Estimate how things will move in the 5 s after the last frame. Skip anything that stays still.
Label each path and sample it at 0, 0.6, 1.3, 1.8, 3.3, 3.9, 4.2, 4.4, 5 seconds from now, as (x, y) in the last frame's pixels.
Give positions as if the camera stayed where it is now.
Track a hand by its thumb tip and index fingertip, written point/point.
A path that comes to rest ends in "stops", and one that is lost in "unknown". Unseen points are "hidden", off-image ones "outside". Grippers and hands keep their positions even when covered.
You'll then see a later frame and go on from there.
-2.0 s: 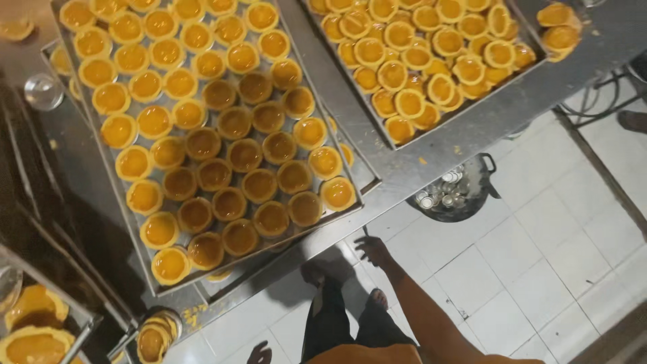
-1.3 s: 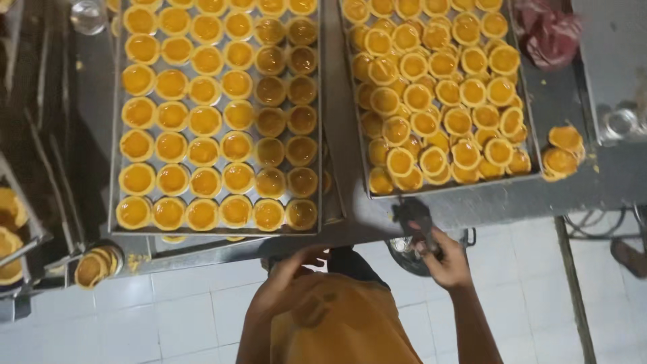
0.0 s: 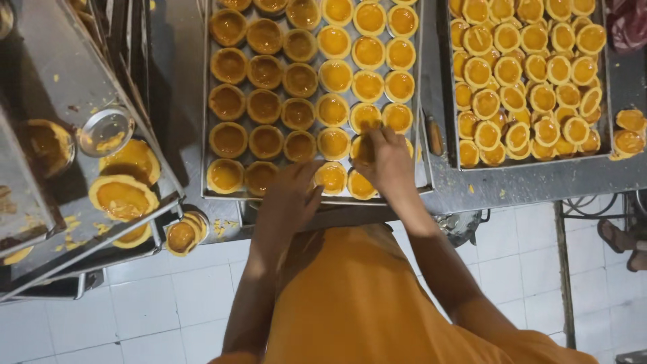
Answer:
stack of egg tarts: (364, 150) (370, 125) (360, 120) (362, 83) (432, 105) (375, 120) (356, 119) stops
stack of egg tarts: hidden (336, 145) (338, 144) (332, 115) (370, 114) (350, 130) (330, 132) (331, 132) (340, 132)
left hand: (323, 189)/(326, 161) (335, 161)/(331, 129) (342, 158)/(334, 129) (335, 132)/(332, 98) (375, 132)/(372, 87) (362, 149)/(351, 105) (344, 147)/(327, 107) (346, 148)/(326, 110) (344, 156)/(342, 108)
right hand: (356, 166)/(364, 132) (363, 150)/(369, 111) (354, 143)/(357, 109) (358, 108)/(352, 65) (425, 109)/(414, 87) (359, 124)/(351, 102) (342, 122)/(333, 100) (336, 117)/(327, 99) (335, 105)/(333, 101)

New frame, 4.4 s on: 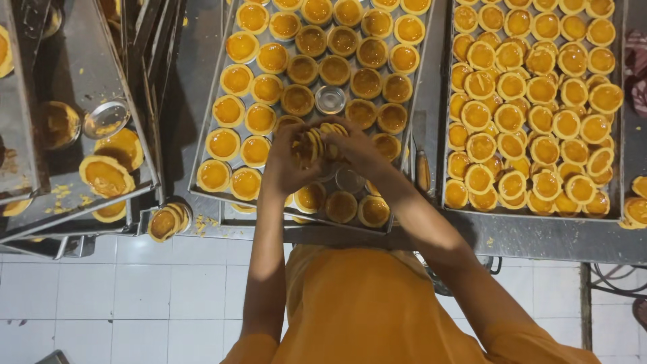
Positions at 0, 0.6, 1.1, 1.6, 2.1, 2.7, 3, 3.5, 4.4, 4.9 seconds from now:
stack of egg tarts: (334, 136) (339, 139) (337, 143) (337, 143) (331, 142) (334, 130) (348, 125) (494, 188) (518, 22) outside
stack of egg tarts: (308, 148) (317, 149) (310, 149) (307, 151) (299, 150) (276, 153) (290, 156) (439, 173) (510, 13) outside
left hand: (321, 164)/(306, 127) (319, 172)/(320, 126) (325, 170)/(314, 123) (325, 174)/(307, 129) (314, 165)/(295, 135) (296, 160)/(277, 139) (309, 168)/(291, 143) (452, 192)/(439, 155) (504, 37)/(500, 1) outside
right hand: (317, 135)/(313, 117) (319, 124)/(323, 120) (323, 138)/(315, 127) (321, 147)/(312, 124) (305, 174)/(305, 129) (308, 147)/(316, 116) (327, 143)/(337, 115) (528, 173)/(511, 168) (522, 28)/outside (506, 4)/outside

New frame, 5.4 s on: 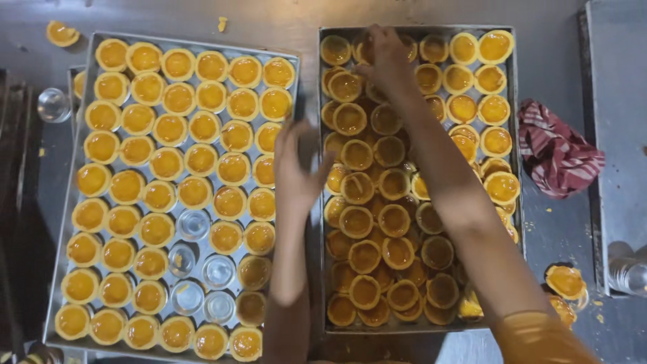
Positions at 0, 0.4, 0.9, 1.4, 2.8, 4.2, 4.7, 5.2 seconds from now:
baking tray of tarts in tins: (177, 193) (177, 193) (174, 200) (167, 222) (173, 206) stops
stack of egg tarts: (368, 51) (330, 48) (340, 66) (340, 66) hidden hidden hidden hidden
egg tart: (231, 168) (231, 168) (231, 168) (221, 158) (160, 322) (185, 322) (192, 318) (196, 316)
small metal tart tin: hidden hidden hidden hidden (166, 324) (190, 325) (197, 321) (201, 319)
left hand: (336, 153)/(310, 120) (242, 304)/(224, 275) outside outside (179, 341)/(176, 298) (198, 339)/(194, 301) (206, 330)/(202, 294) (212, 322)/(210, 290)
right hand: (351, 70)/(365, 37) (306, 67)/(314, 35) (219, 180)/(229, 159) (206, 188)/(224, 155) outside/(147, 319) (180, 358)/(166, 317) (182, 356)/(172, 317) (187, 350)/(171, 316)

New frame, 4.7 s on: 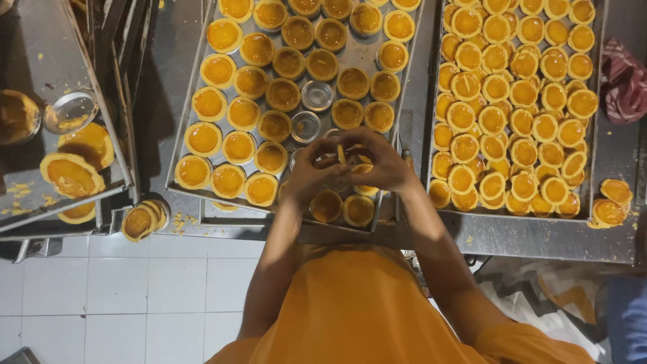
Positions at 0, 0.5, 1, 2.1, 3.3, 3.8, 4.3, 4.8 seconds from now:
metal scraper with wooden handle: (407, 152) (407, 152) (407, 152) (420, 136) (392, 181) (385, 183) (374, 179) (381, 192)
egg tart: (341, 154) (341, 155) (339, 157) (346, 154) (339, 160) (330, 161) (332, 167) (345, 179)
small metal tart tin: (347, 156) (346, 157) (346, 160) (340, 152) (335, 158) (326, 159) (329, 165) (343, 179)
left hand: (348, 169)/(338, 143) (349, 167)/(339, 145) (346, 171)/(335, 149) (322, 144)/(343, 142) (311, 151)/(334, 134) (301, 148)/(319, 136) (309, 154)/(328, 144) (345, 153)/(360, 154)
right hand: (339, 179)/(336, 140) (341, 177)/(336, 138) (344, 179)/(336, 142) (410, 164)/(414, 141) (397, 202)/(391, 201) (390, 206)/(385, 203) (380, 198)/(379, 199) (378, 198)/(369, 196)

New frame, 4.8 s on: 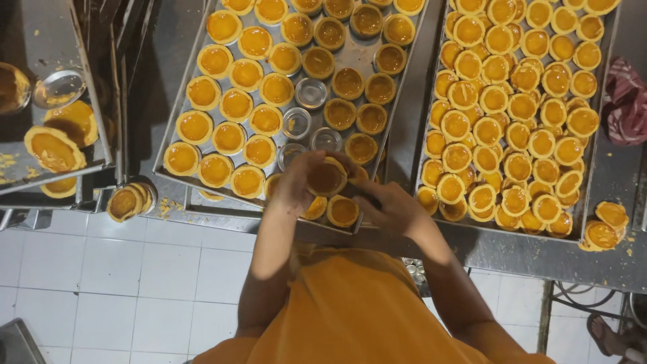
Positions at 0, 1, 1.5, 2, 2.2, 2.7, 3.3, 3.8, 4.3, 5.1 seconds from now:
metal scraper with wooden handle: (358, 192) (356, 192) (346, 189) (364, 170) (361, 172) (354, 162) (353, 162) (348, 163) (426, 131) (408, 152)
egg tart: (327, 177) (329, 171) (324, 166) (349, 145) (346, 148) (324, 156) (269, 179) (256, 203) (260, 197) (262, 186)
small metal tart tin: (327, 177) (329, 171) (325, 166) (306, 144) stops
left hand: (329, 151)/(345, 154) (317, 147)/(336, 148) (302, 147)/(323, 141) (282, 127)/(292, 119) (294, 129)/(291, 115) (305, 153)/(315, 152) (255, 164)/(272, 158) (224, 194)/(252, 172) (261, 183)/(262, 173) (283, 190)/(259, 161)
right hand: (359, 199)/(351, 197) (354, 199)/(352, 200) (338, 190)/(335, 199) (360, 175)/(352, 178) (359, 177)/(352, 179) (355, 177)/(354, 170) (355, 179)/(356, 173) (348, 182)/(352, 175) (414, 153)/(428, 136) (372, 162)/(352, 144)

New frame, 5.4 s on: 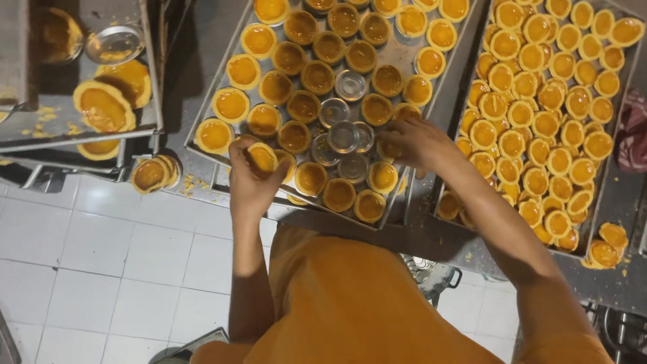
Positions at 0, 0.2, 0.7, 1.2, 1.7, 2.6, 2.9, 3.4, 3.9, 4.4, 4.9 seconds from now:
egg tart: (262, 158) (250, 153) (260, 123) (265, 120) (259, 114) (282, 167) (285, 165) (279, 164) (272, 164) (243, 168) (245, 184)
small stack of egg tarts: (392, 146) (391, 145) (391, 128) (389, 87) (395, 73) (400, 119) (400, 117) (403, 115) (424, 113) (312, 179) (312, 175)
left hand: (288, 164)/(254, 143) (277, 162)/(245, 139) (271, 139)/(256, 101) (273, 141)/(262, 106) (273, 135)/(255, 91) (282, 182)/(283, 150) (285, 184)/(289, 155) (284, 181)/(284, 157) (283, 174)/(269, 140) (228, 156)/(243, 149) (247, 182)/(242, 160)
right hand: (396, 160)/(379, 137) (394, 159)/(377, 135) (387, 144)/(377, 114) (380, 95)/(385, 76) (382, 92)/(395, 65) (399, 139)/(394, 101) (398, 142)/(401, 100) (395, 136)/(407, 97) (440, 98)/(419, 89) (315, 194)/(297, 175) (308, 188)/(302, 175)

